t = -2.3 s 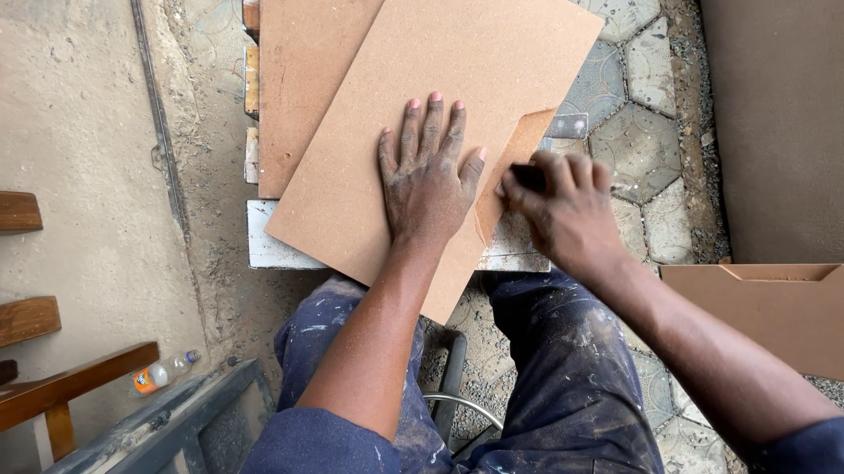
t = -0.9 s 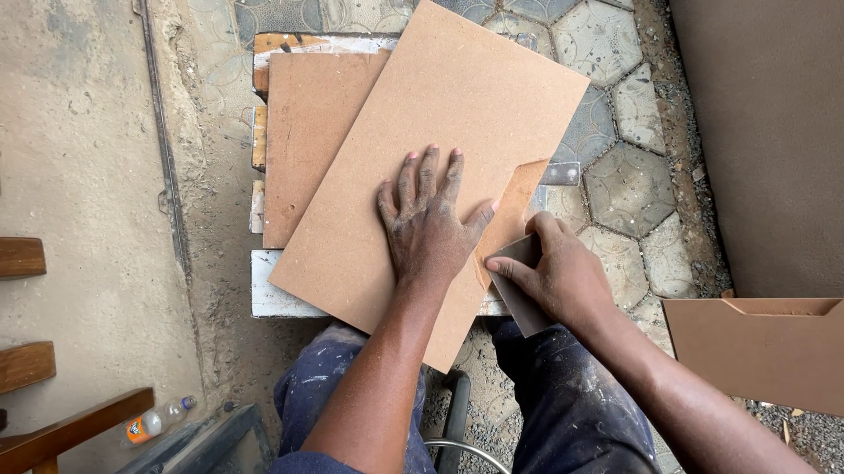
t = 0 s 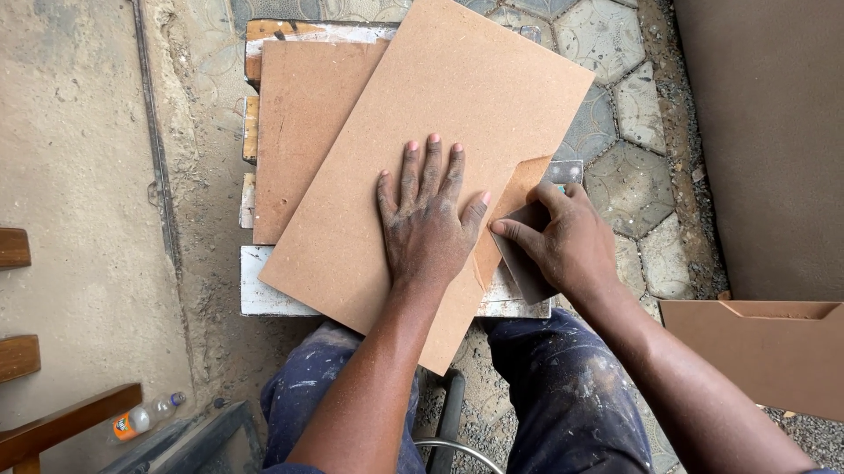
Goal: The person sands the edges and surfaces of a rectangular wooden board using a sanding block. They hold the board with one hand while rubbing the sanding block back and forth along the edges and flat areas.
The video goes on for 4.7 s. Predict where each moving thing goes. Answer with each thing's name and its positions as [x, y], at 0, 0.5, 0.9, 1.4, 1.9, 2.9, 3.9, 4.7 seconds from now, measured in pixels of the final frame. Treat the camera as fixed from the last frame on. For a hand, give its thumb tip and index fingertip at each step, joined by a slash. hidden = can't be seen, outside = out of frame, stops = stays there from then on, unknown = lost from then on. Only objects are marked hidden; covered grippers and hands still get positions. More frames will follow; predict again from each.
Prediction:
folded dark sandpaper pad: [526, 253] [516, 283] [530, 246] [534, 236] [516, 276] [517, 291] [523, 265] [534, 225]
right hand: [500, 225]/[529, 204] [484, 259]/[510, 239] [501, 219]/[526, 201] [505, 201]/[542, 184] [484, 251]/[514, 230] [481, 259]/[512, 243] [496, 230]/[530, 219] [512, 192]/[550, 179]

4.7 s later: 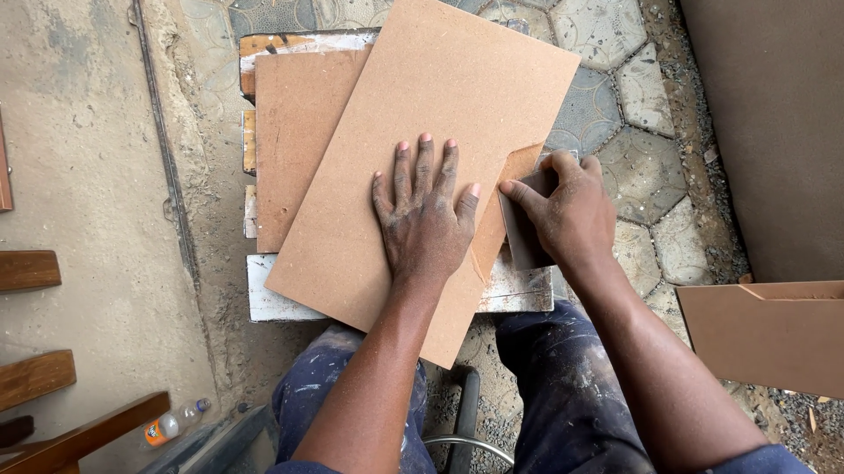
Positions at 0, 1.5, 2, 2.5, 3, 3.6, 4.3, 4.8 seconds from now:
folded dark sandpaper pad: [530, 219] [509, 267] [520, 239] [529, 211] [511, 281] [518, 288] [518, 270] [515, 251]
right hand: [505, 186]/[544, 171] [480, 236]/[509, 221] [491, 206]/[518, 191] [503, 175]/[543, 160] [480, 252]/[508, 235] [483, 257]/[512, 243] [484, 240]/[516, 219] [483, 219]/[516, 203]

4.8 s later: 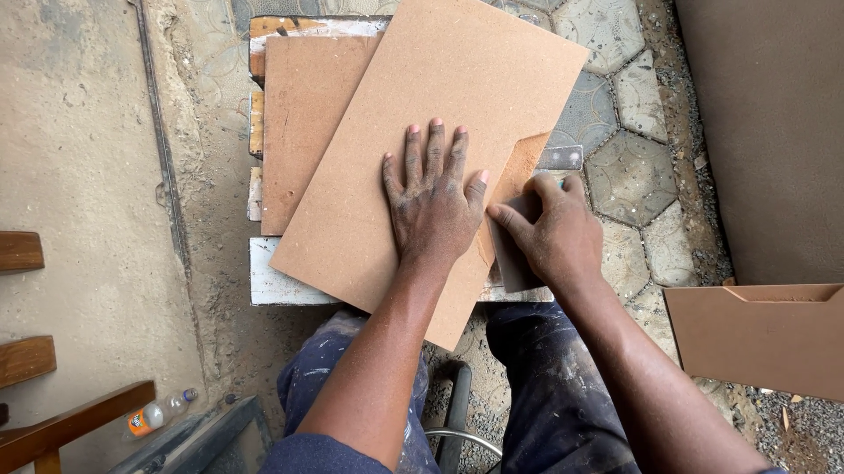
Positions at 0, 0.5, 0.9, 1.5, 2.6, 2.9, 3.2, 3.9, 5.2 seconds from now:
folded dark sandpaper pad: [520, 242] [538, 251] [520, 239] [507, 272] [517, 284] [517, 285] [520, 292] [510, 300] [549, 278]
left hand: [485, 174]/[461, 132] [499, 267]/[459, 190] [465, 207]/[458, 164] [467, 205]/[459, 160] [478, 205]/[461, 154] [479, 205]/[462, 154] [479, 205]/[462, 155] [478, 204]/[462, 155] [472, 230]/[472, 163]
right hand: [490, 209]/[522, 195] [548, 227]/[577, 186] [508, 256]/[517, 209] [498, 297]/[490, 243] [497, 280]/[502, 284] [507, 273]/[516, 279] [515, 280]/[524, 285] [502, 292]/[510, 299] [537, 260]/[523, 258]

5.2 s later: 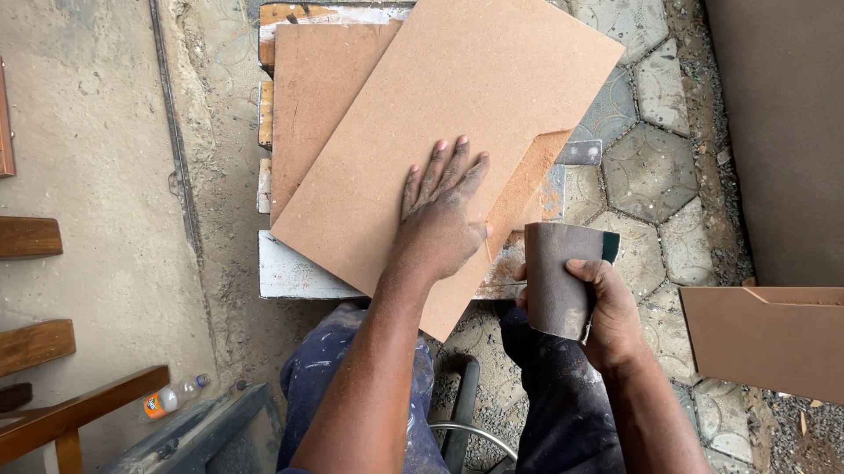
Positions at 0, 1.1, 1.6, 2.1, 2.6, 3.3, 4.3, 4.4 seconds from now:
folded dark sandpaper pad: [563, 278] [515, 248] [550, 193] [530, 239] [553, 177] [538, 213] [550, 206] [526, 240]
left hand: [484, 226]/[485, 156] [486, 176]/[474, 132] [505, 165]/[486, 121] [514, 175]/[488, 122] [512, 171]/[487, 122] [500, 162]/[488, 121] [511, 181]/[489, 124] [507, 176]/[487, 122]
right hand: [552, 258]/[537, 256] [484, 231]/[545, 194] [517, 175]/[585, 149] [498, 223]/[555, 212] [521, 171]/[586, 128] [499, 208]/[561, 159] [515, 184]/[573, 174] [490, 228]/[545, 217]

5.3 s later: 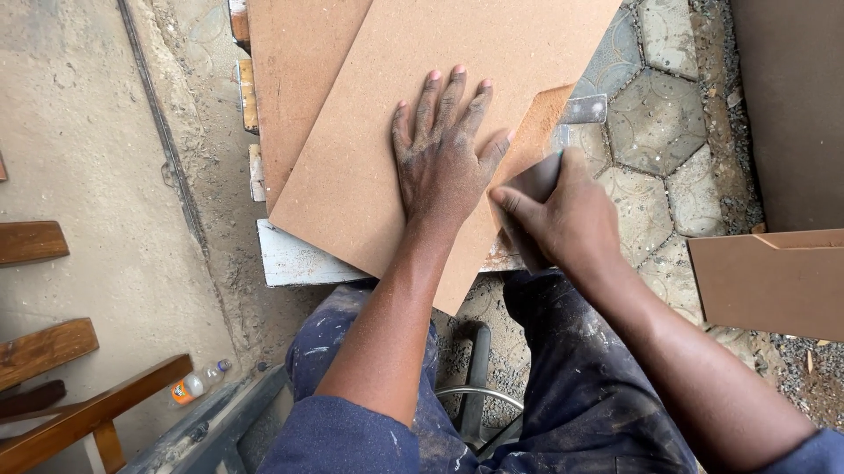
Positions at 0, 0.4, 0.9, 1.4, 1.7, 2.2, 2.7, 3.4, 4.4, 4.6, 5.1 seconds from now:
folded dark sandpaper pad: [531, 208] [554, 167] [541, 181] [580, 130] [582, 128] [547, 175] [531, 208] [546, 235] [542, 220] [525, 235] [490, 241]
left hand: [507, 133]/[485, 83] [510, 132]/[486, 86] [506, 129]/[484, 84] [508, 133]/[486, 86] [512, 141]/[488, 86] [494, 131]/[489, 89] [497, 131]/[490, 89] [494, 161]/[475, 101] [486, 190]/[447, 130] [471, 165]/[442, 115] [483, 162]/[435, 103]
right hand: [492, 193]/[555, 183] [519, 147]/[579, 129] [505, 157]/[564, 149] [539, 106]/[613, 94] [540, 103]/[613, 92] [507, 158]/[565, 138] [496, 181]/[559, 175] [525, 202]/[578, 208] [516, 246]/[534, 183] [499, 275]/[504, 191] [474, 262]/[488, 205]

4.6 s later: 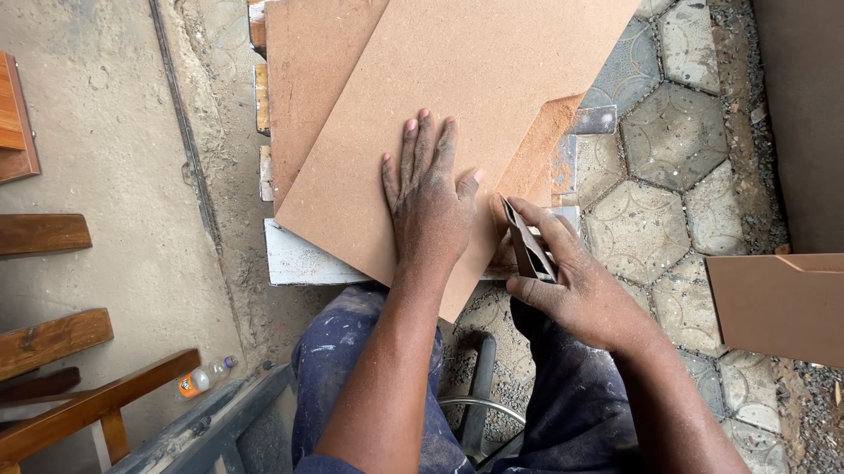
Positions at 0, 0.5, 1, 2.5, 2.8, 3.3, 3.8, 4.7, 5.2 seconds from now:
light tan wooden board with carved recess: [455, 111] [452, 115] [452, 116] [443, 123] stops
folded dark sandpaper pad: [527, 245] [493, 250] [535, 247] [519, 258] [521, 221] [530, 228] [529, 236] [567, 163] [537, 219]
left hand: [477, 174]/[450, 122] [490, 170]/[443, 111] [493, 169]/[449, 109] [487, 169]/[450, 108] [489, 160]/[456, 107] [499, 169]/[463, 109] stops
right hand: [500, 284]/[508, 200] [475, 270]/[493, 214] [549, 248]/[513, 249] [523, 274]/[511, 263] [528, 271]/[519, 187] [550, 247]/[500, 201] [544, 247]/[485, 215] [585, 159]/[533, 137] [542, 241]/[492, 221]

